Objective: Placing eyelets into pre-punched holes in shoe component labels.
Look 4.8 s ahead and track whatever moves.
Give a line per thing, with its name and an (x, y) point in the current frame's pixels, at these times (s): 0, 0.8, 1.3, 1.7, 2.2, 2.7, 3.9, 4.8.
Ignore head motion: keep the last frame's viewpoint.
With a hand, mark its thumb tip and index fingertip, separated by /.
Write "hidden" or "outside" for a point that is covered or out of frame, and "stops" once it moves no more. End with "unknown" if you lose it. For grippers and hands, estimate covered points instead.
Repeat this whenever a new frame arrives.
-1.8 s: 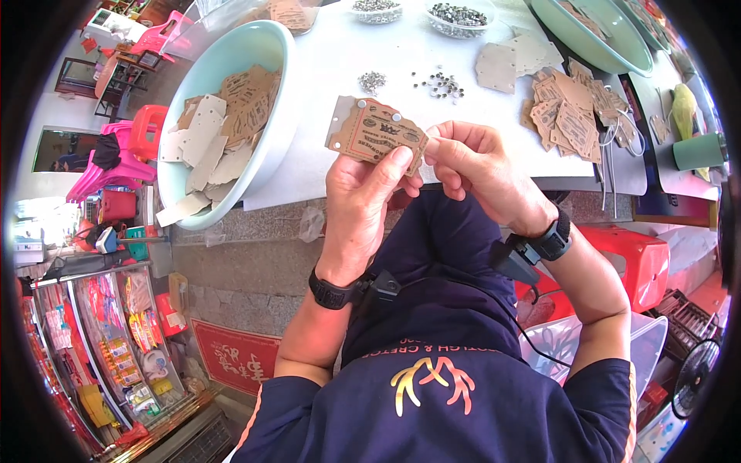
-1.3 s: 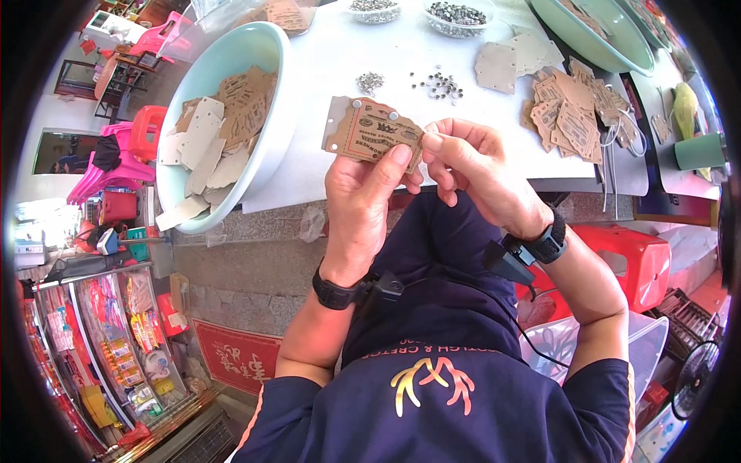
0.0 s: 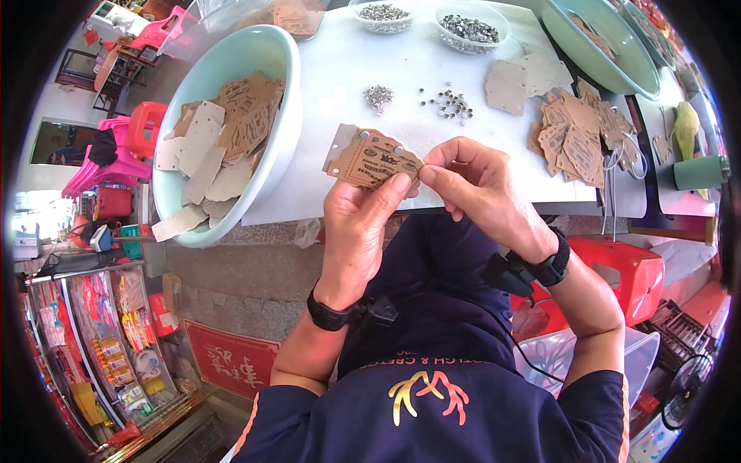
brown printed label with grey backing: (373, 161) (373, 158) (372, 154) (373, 156) (375, 158) (378, 156) (386, 150) (390, 152)
left hand: (401, 177)/(398, 153) (399, 175)/(394, 147) (400, 170)/(399, 148) (400, 168)/(396, 144) (403, 170)/(395, 145) (406, 170)/(399, 144) (409, 165)/(410, 139) (412, 170)/(418, 148)
right hand: (429, 171)/(425, 175) (438, 94)/(441, 90) (434, 107)/(440, 102) (473, 176)/(478, 168) (470, 168)/(475, 159) (476, 163)/(481, 156) (444, 172)/(446, 167) (441, 168)/(441, 166)

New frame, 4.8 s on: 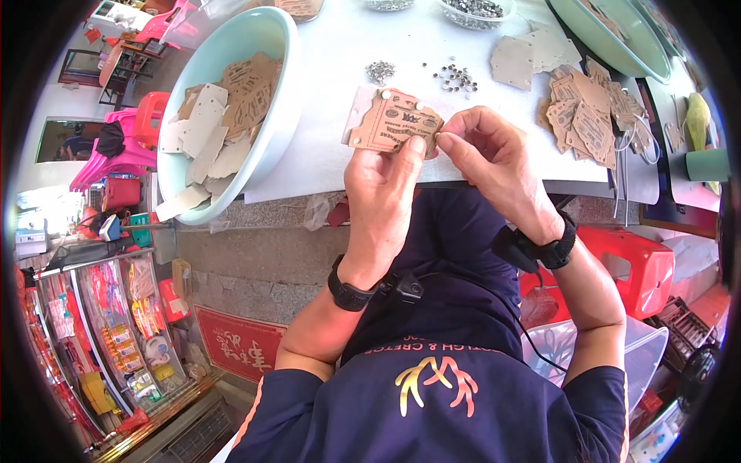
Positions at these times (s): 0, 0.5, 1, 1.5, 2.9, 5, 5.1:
brown printed label with grey backing: hidden hidden hidden hidden (594, 127) (479, 157) (478, 158)
left hand: (415, 141)/(421, 120) (416, 142)/(417, 115) (425, 145)/(428, 126) (420, 141)/(420, 115) (426, 147)/(432, 133) (456, 150)/(455, 133) (456, 151)/(455, 133)
right hand: (445, 141)/(445, 139) (445, 141)/(446, 130) (448, 145)/(449, 144) (448, 135)/(440, 144) (602, 127)/(609, 117) (505, 101)/(482, 89) (503, 103)/(479, 91)

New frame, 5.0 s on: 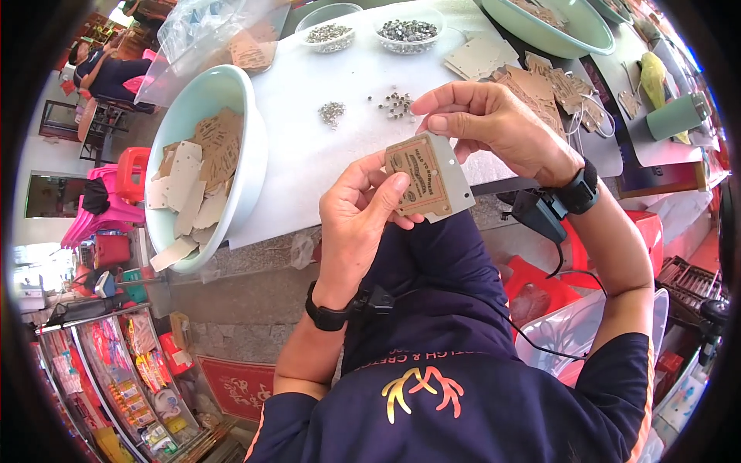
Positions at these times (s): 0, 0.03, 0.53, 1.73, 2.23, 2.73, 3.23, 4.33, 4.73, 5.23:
brown printed label with grey backing: (424, 176) (423, 177) (413, 173) (373, 168) (390, 165) (403, 180) (407, 164) (409, 177) (402, 174) (368, 202)
left hand: (401, 174)/(401, 159) (401, 175)/(401, 158) (399, 174)/(394, 165) (378, 172)/(354, 146) (375, 169)/(393, 158) (402, 188)/(402, 159) (389, 178)/(401, 176) (379, 176)/(388, 155) (370, 173)/(374, 153) (342, 191)/(343, 183)
right hand: (436, 121)/(417, 113) (434, 122)/(415, 116) (420, 120)/(399, 113) (392, 162)/(390, 166) (411, 146)/(405, 152) (421, 156)/(420, 156) (440, 131)/(426, 135) (434, 158)/(418, 166) (422, 156)/(411, 163) (382, 192)/(385, 201)

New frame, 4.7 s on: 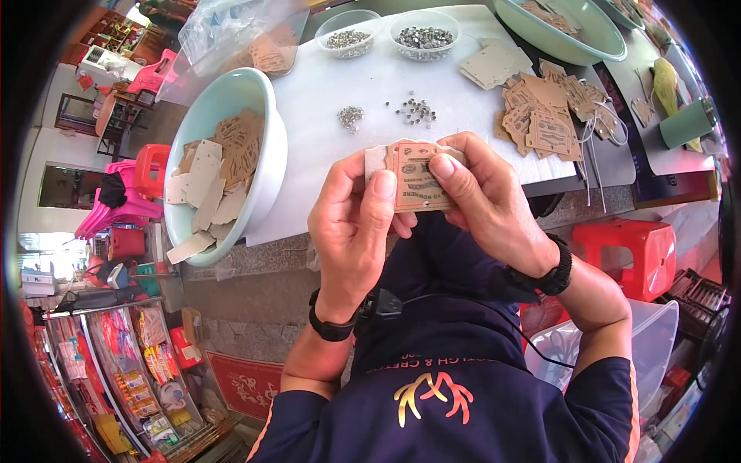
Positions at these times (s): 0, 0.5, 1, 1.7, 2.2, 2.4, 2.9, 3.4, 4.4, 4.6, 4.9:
brown printed label with grey backing: (417, 176) (383, 203) (364, 212) (358, 207) (369, 198) (374, 196) (405, 194) (428, 208) (443, 214) (437, 208) (436, 203)
left hand: (386, 174)/(390, 156) (359, 191)/(360, 184) (340, 205)/(341, 198) (337, 199)/(338, 194) (346, 190)/(348, 184) (351, 188)/(352, 182) (383, 182)/(384, 173) (416, 194)/(409, 188) (433, 200)/(420, 189) (428, 194)/(415, 183) (426, 188)/(412, 182)
right hand: (436, 159)/(426, 166) (398, 194)/(401, 203) (375, 124)/(374, 121) (363, 126)/(365, 121) (393, 134)/(392, 127) (392, 132)/(393, 126) (401, 166)/(400, 169) (419, 175)/(426, 179) (441, 185)/(445, 190) (450, 192)/(438, 186) (442, 183)/(433, 180)

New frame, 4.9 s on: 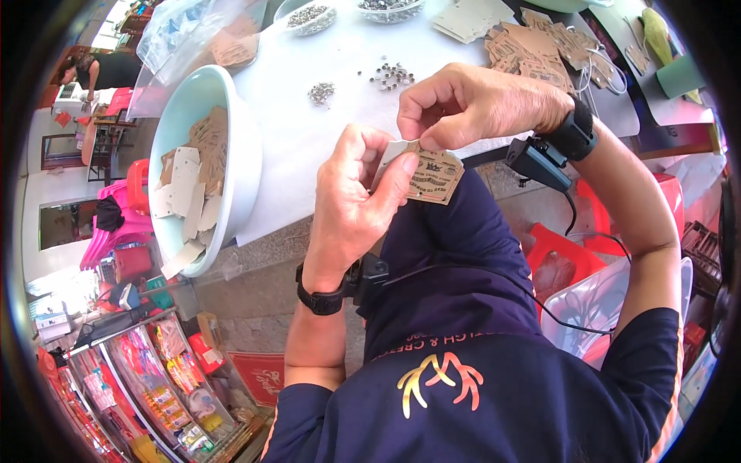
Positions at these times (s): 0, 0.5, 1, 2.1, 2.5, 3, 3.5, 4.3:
brown printed label with grey backing: (425, 172) (399, 157) (380, 155) (372, 173) (371, 172) (368, 169) (369, 161) (370, 158)
left hand: (412, 158)/(396, 153) (384, 139)/(376, 127) (349, 139)/(349, 125) (352, 158)/(350, 149) (353, 158)/(350, 149) (345, 154)/(345, 145) (360, 149)/(351, 141) (373, 150)/(364, 135)
right hand: (430, 149)/(419, 147) (405, 133)/(397, 129) (405, 149)/(409, 148) (432, 79)/(431, 75) (421, 80)/(426, 78) (437, 103)/(439, 94) (395, 143)/(401, 133) (390, 143)/(394, 129)

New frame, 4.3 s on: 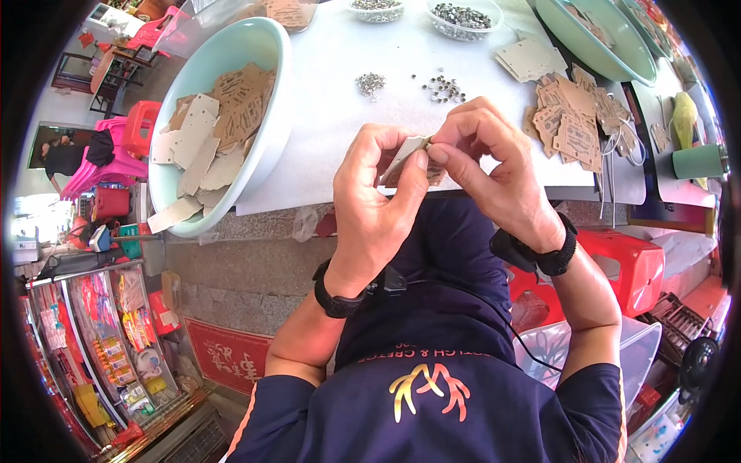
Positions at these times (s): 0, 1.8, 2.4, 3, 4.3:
brown printed label with grey backing: (415, 163) (387, 156) (351, 172) (352, 173) (398, 174)
left hand: (420, 156)/(415, 139) (386, 152)/(393, 129) (353, 170)/(353, 146) (356, 171)/(360, 148) (407, 179)/(408, 147)
right hand: (439, 155)/(446, 143) (440, 155)/(429, 165) (412, 101)/(414, 98) (384, 95)/(391, 91) (428, 152)/(425, 169)

